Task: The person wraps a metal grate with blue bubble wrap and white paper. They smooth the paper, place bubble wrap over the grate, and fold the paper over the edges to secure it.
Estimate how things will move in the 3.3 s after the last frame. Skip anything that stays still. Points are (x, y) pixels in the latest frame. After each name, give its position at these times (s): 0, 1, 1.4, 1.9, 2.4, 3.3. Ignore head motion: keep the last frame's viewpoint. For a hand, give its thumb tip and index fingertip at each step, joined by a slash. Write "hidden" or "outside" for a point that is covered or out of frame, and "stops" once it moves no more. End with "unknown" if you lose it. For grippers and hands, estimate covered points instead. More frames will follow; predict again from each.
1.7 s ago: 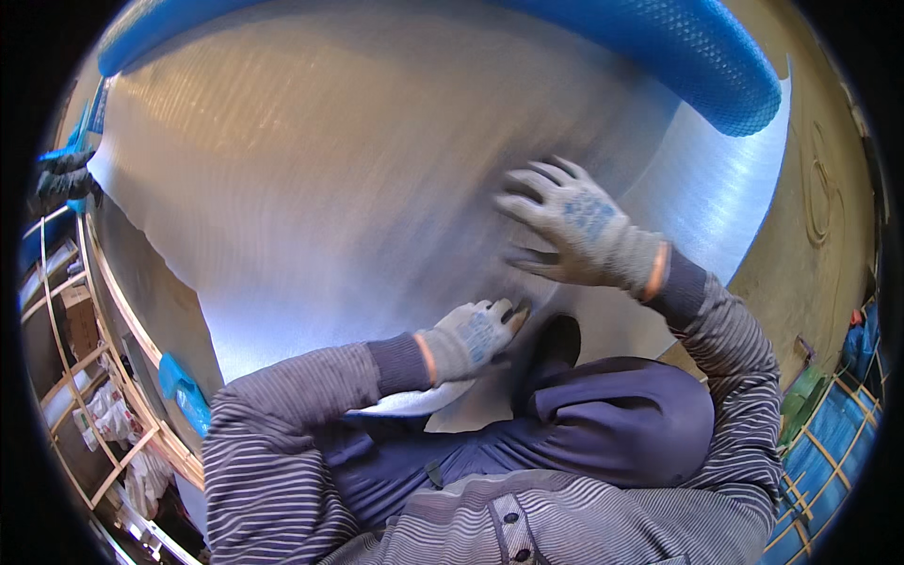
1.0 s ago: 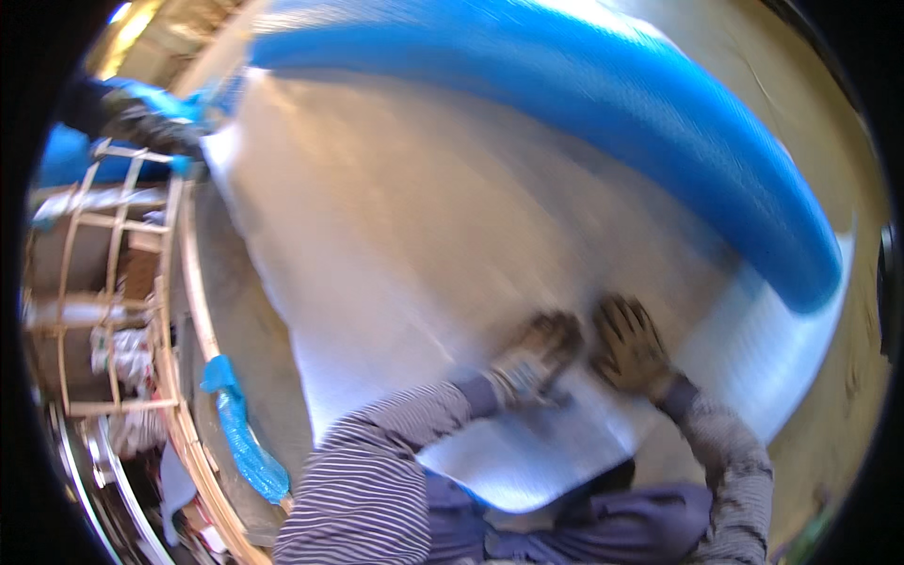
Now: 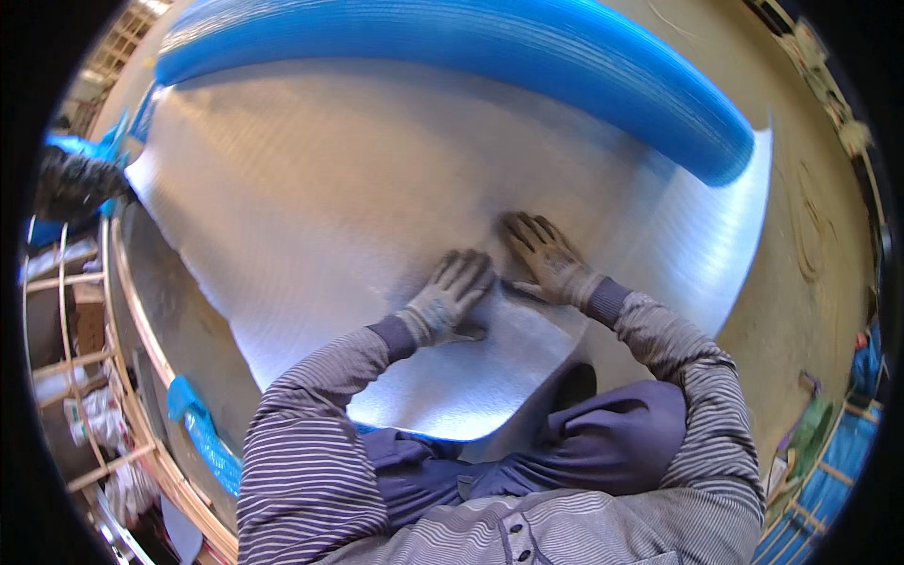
blue bubble wrap roll: (487, 40) (487, 40) (487, 40) (457, 27) (451, 9) (429, 5)
white foam sheet with blue bubble backing: (381, 212) (425, 207) (371, 191) (349, 214) (355, 204) (352, 200)
left hand: (478, 336)/(493, 273) (492, 320)/(510, 254) (505, 319)/(519, 257) (334, 240)/(281, 209) (303, 391)/(296, 400) (270, 340)/(284, 341)
right hand: (510, 282)/(509, 228) (617, 251)/(620, 256) (699, 211)/(704, 205) (726, 168)/(714, 162) (661, 128)/(682, 93) (594, 98)/(611, 47)

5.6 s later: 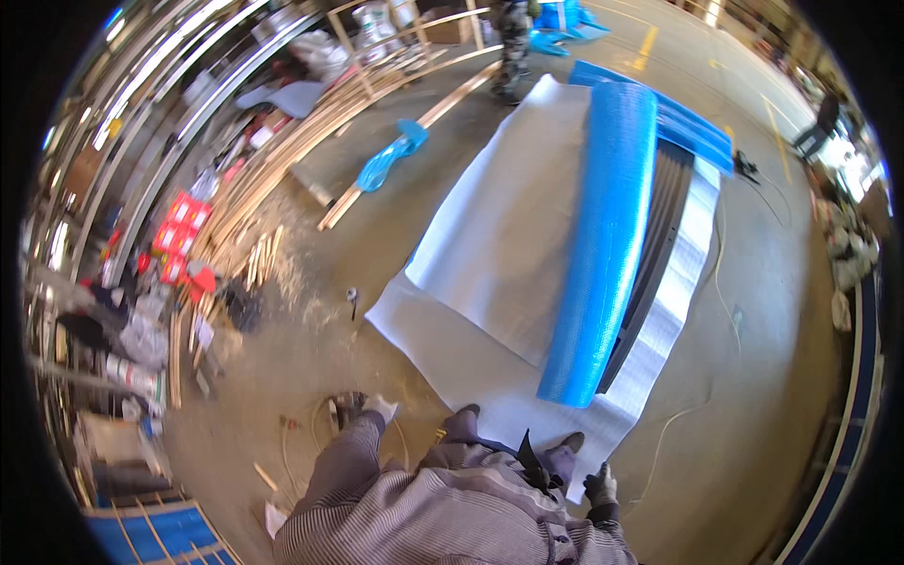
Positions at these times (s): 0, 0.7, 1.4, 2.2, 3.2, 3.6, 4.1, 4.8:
blue bubble wrap roll: (610, 226) (610, 226) (610, 226) (610, 226) (610, 226) (599, 278) (637, 306) (670, 333)
white foam sheet with blue bubble backing: (508, 226) (508, 226) (508, 226) (508, 226) (508, 226) (508, 226) (508, 226) (583, 269)
left hand: (398, 403)/(381, 396) (469, 424)/(454, 412) (477, 411)/(462, 399) (457, 424)/(449, 417) (502, 390)/(481, 368) (523, 302)/(515, 299) (631, 331)/(625, 306) (594, 348)/(600, 326)
right hand: (601, 467)/(596, 469) (664, 419)/(656, 425) (871, 321)/(871, 326) unknown

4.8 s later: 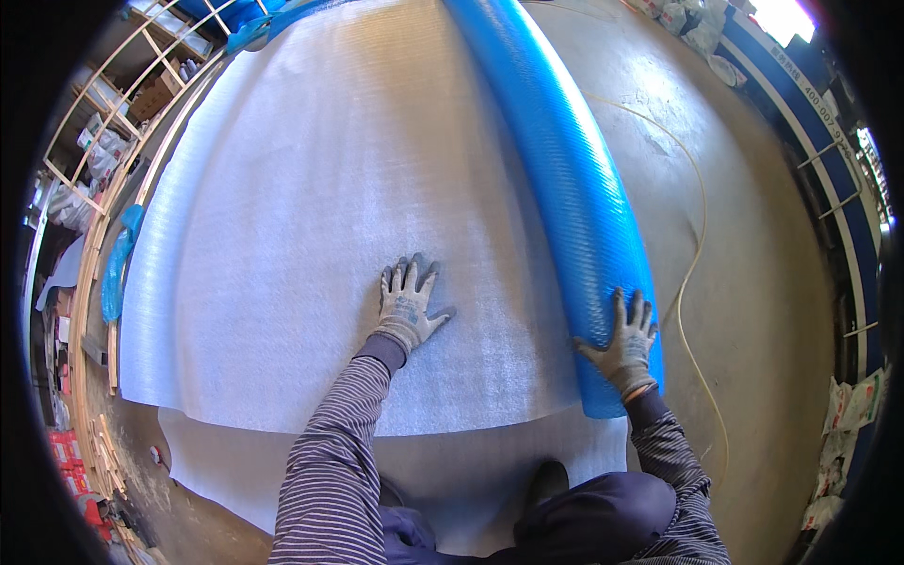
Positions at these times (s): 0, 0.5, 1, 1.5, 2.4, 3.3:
blue bubble wrap roll: (572, 162) (623, 160) (628, 257) stops
white foam sheet with blue bubble backing: (353, 205) (371, 201) (376, 211) (396, 274) (349, 281) (338, 272)
left hand: (452, 312)/(432, 266) (442, 325)/(423, 282) (431, 323)/(410, 275) (322, 330)/(300, 295) (331, 398)/(351, 366) (337, 436)/(332, 392)
right hand: (593, 345)/(631, 291) (688, 321)/(702, 319) (570, 365)/(587, 332) (580, 370)/(597, 327) (534, 372)/(531, 359) (539, 412)/(522, 383)

